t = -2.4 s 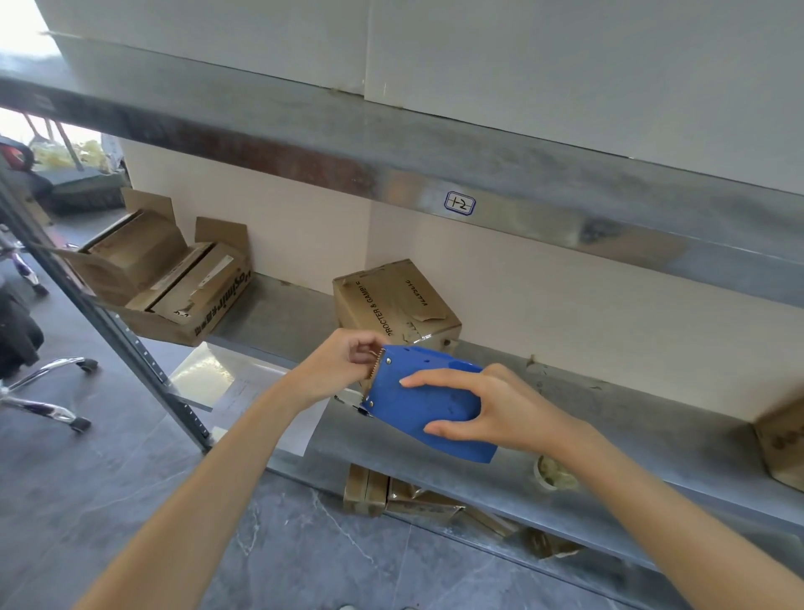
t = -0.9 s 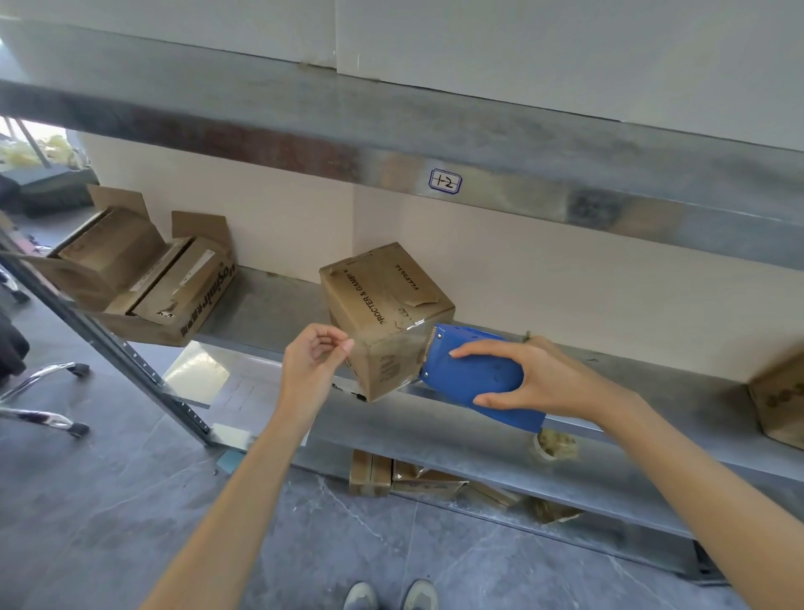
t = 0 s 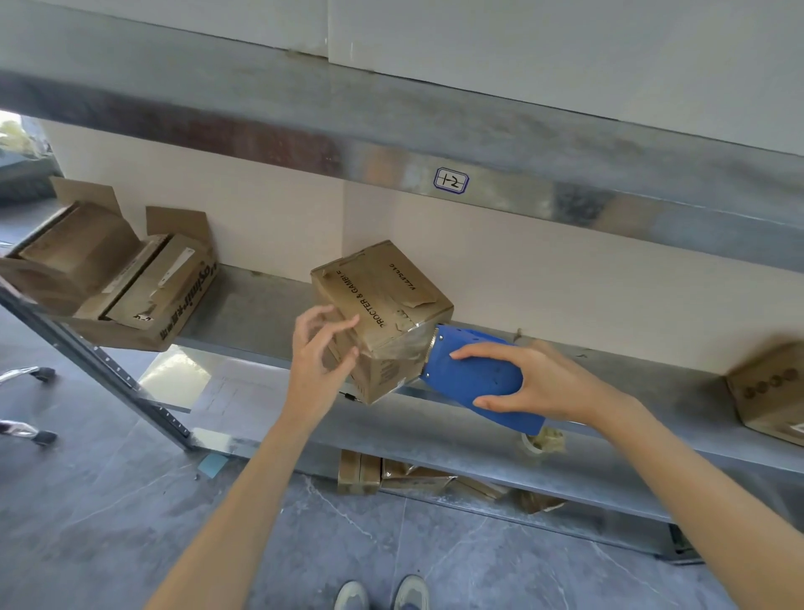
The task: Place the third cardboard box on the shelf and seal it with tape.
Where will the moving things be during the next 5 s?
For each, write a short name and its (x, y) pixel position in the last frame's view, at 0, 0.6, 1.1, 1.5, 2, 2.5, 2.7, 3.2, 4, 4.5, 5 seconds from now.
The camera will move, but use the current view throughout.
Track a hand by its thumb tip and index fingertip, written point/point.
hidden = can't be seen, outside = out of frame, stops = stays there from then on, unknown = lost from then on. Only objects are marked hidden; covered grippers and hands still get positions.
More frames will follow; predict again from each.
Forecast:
closed brown Procter & Gamble cardboard box: (381, 319) (381, 319) (384, 313) (384, 321) (397, 322) (411, 318) (408, 319) (405, 321) (409, 319) (407, 307) (406, 301)
blue tape dispenser: (484, 377) (484, 378) (490, 364) (449, 375) (470, 366) (531, 365) (535, 367) (520, 362) (509, 340) (494, 340) (489, 339)
left hand: (355, 352)/(357, 318) (360, 355)/(354, 324) (390, 369)/(361, 319) (360, 370)/(348, 310) (360, 363)/(352, 311) (363, 362)/(358, 310) (363, 362)/(355, 310) (363, 362)/(353, 313) (371, 358)/(361, 311) stops
right hand: (473, 397)/(453, 355) (473, 397)/(451, 358) (476, 384)/(453, 342) (439, 397)/(412, 356) (461, 386)/(433, 352) (519, 386)/(492, 347) (523, 387)/(495, 346) (507, 375)/(484, 342) (480, 352)/(463, 314) (466, 348)/(474, 315) (469, 352)/(471, 307)

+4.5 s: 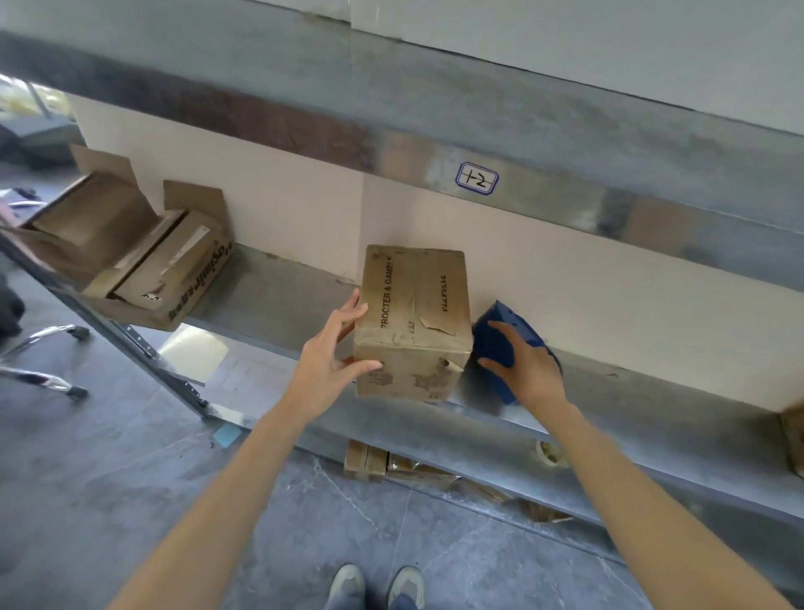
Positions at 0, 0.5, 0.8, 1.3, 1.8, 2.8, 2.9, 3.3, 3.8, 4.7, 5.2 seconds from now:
left hand: (379, 363)/(369, 307) (378, 364)/(368, 310) (376, 363)/(367, 308) (390, 361)/(378, 303) (392, 335)/(378, 311) (360, 330)/(378, 309) (359, 331)/(377, 310) (352, 331)/(374, 310) (360, 328)/(373, 309) (401, 325)/(379, 295) (405, 349)/(377, 297)
right hand: (483, 357)/(495, 321) (486, 361)/(493, 312) (498, 364)/(510, 313) (436, 361)/(439, 308) (430, 340)/(439, 315) (466, 330)/(445, 313) (465, 333)/(445, 312) (477, 338)/(446, 317) (464, 333)/(445, 315) (418, 326)/(432, 312) (417, 340)/(432, 312)

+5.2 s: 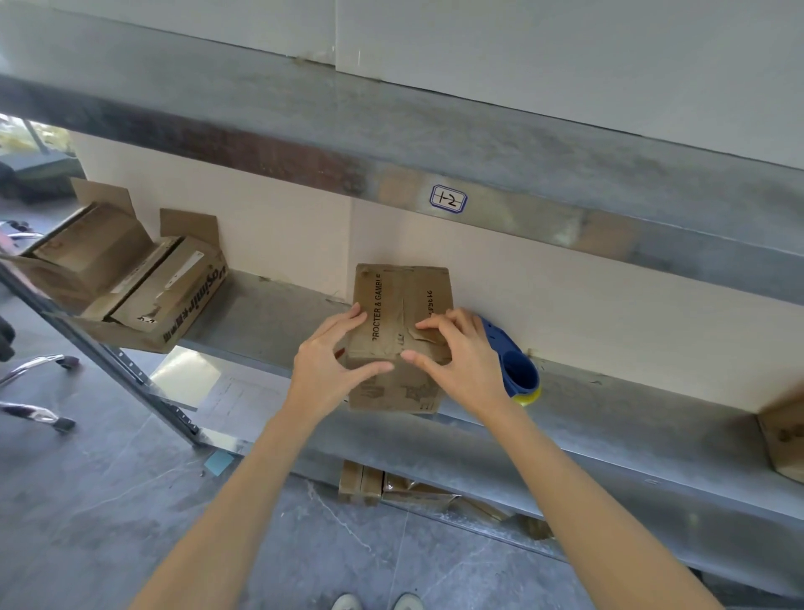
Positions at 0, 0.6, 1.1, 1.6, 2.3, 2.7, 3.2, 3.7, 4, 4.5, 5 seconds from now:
closed brown Procter & Gamble cardboard box: (400, 337) (400, 337) (400, 336) (401, 337) (377, 328) (365, 324) (367, 330) (373, 325) (372, 323) (378, 330) (370, 332)
blue tape dispenser: (510, 361) (510, 361) (510, 361) (510, 361) (510, 361) (510, 361) (510, 361) (510, 361) (510, 361) (496, 367) (494, 364)
left hand: (393, 360)/(366, 312) (386, 339)/(367, 312) (394, 338)/(369, 317) (373, 347)/(365, 322) (325, 336)/(312, 303) (352, 348)/(316, 305) (310, 322)/(306, 311) (330, 303)/(314, 282) (355, 324)/(324, 299) (348, 328)/(323, 295) (323, 335)/(312, 300)
right hand: (404, 350)/(419, 325) (403, 351)/(421, 327) (406, 340)/(422, 328) (423, 358)/(421, 325) (362, 376)/(372, 332) (387, 346)/(398, 306) (416, 359)/(416, 324) (411, 372)/(407, 335) (412, 354)/(418, 299) (454, 341)/(462, 318) (482, 379)/(490, 338)

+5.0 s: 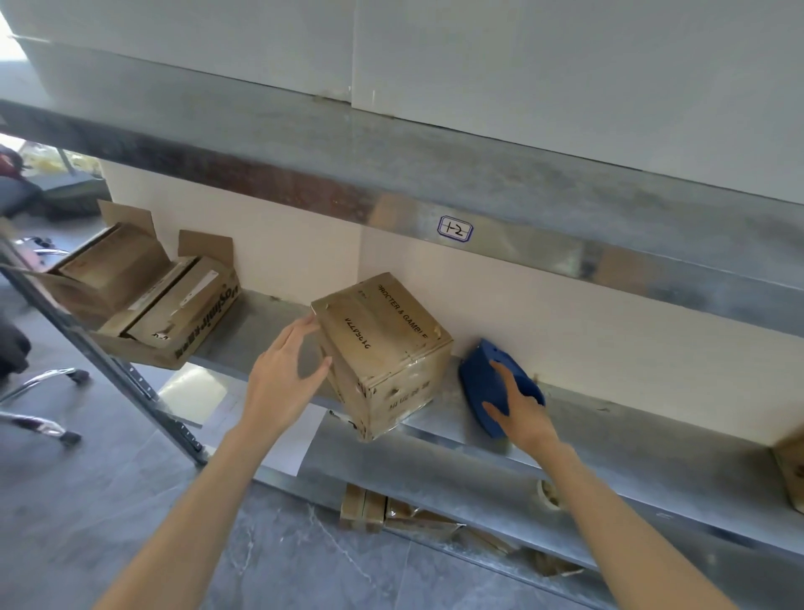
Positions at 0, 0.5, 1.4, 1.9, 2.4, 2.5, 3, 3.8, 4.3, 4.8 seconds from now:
blue tape dispenser: (499, 389) (500, 387) (521, 364) (429, 436) (396, 471) (395, 475) (426, 467) (497, 448) (495, 441) (491, 438)
left hand: (330, 356)/(321, 321) (307, 358)/(311, 335) (333, 351)/(347, 330) (368, 358)/(385, 339) (349, 395)/(375, 382) (348, 399)/(375, 380) (360, 387)/(367, 353) (355, 385)/(363, 352) (354, 391)/(359, 361) (356, 390)/(361, 364)
right hand: (487, 403)/(495, 362) (494, 410)/(485, 347) (517, 378)/(498, 333) (420, 431)/(411, 373) (401, 466)/(380, 409) (402, 469)/(379, 413) (420, 452)/(395, 404) (486, 447)/(462, 406) (484, 443)/(460, 403) (478, 442)/(455, 400)

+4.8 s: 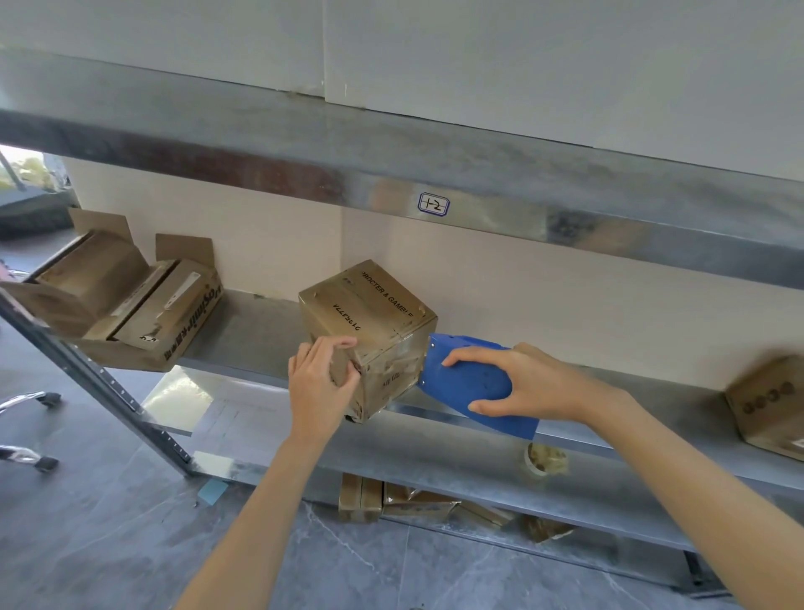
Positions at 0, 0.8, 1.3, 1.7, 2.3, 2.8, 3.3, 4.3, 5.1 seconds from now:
closed brown Procter & Gamble cardboard box: (368, 337) (365, 333) (366, 327) (372, 339) (377, 338) (387, 336) (393, 337) (392, 333) (399, 320)
blue tape dispenser: (480, 384) (479, 380) (481, 370) (434, 372) (436, 372) (507, 373) (532, 377) (495, 365) (480, 354)
left hand: (351, 369)/(353, 344) (358, 363)/(349, 338) (392, 372)/(353, 332) (344, 384)/(339, 335) (354, 379)/(347, 326) (360, 379)/(348, 327) (362, 378)/(354, 327) (363, 378)/(354, 326) (373, 370)/(360, 322)
right hand: (469, 400)/(445, 364) (467, 401)/(446, 365) (471, 392)/(448, 355) (435, 399)/(407, 365) (440, 405)/(413, 368) (496, 408)/(471, 368) (522, 410)/(497, 368) (464, 390)/(449, 352) (454, 373)/(457, 339)

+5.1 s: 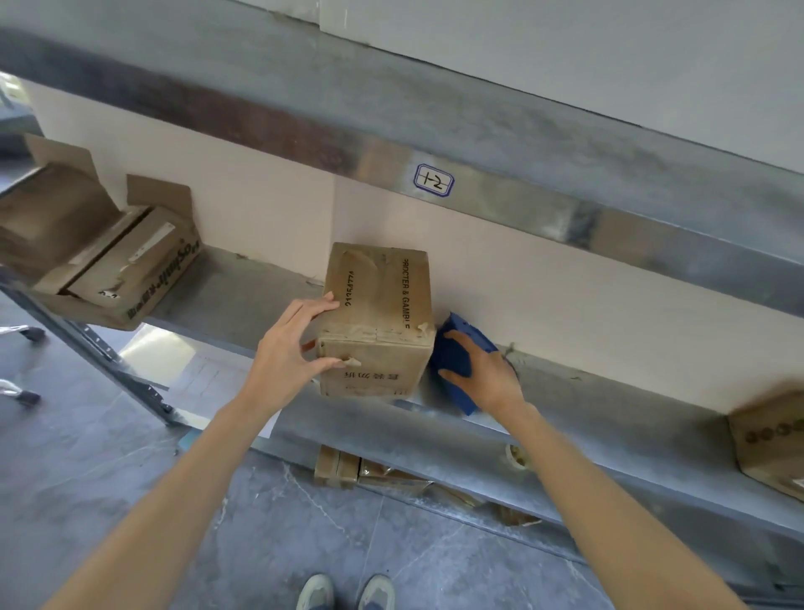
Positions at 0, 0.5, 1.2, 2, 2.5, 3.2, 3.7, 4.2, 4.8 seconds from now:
left hand: (350, 361)/(341, 305) (350, 362)/(338, 305) (346, 347)/(339, 304) (353, 330)/(343, 304) (322, 325)/(338, 306) (309, 330)/(335, 308) (319, 328)/(335, 306) (308, 332)/(334, 308) (323, 326)/(336, 308)
right hand: (442, 367)/(449, 330) (446, 374)/(465, 314) (403, 354)/(411, 288) (393, 335)/(405, 300) (415, 327)/(416, 305) (436, 343)/(419, 310) (430, 334)/(417, 306) (441, 341)/(420, 307) (423, 329)/(414, 310)

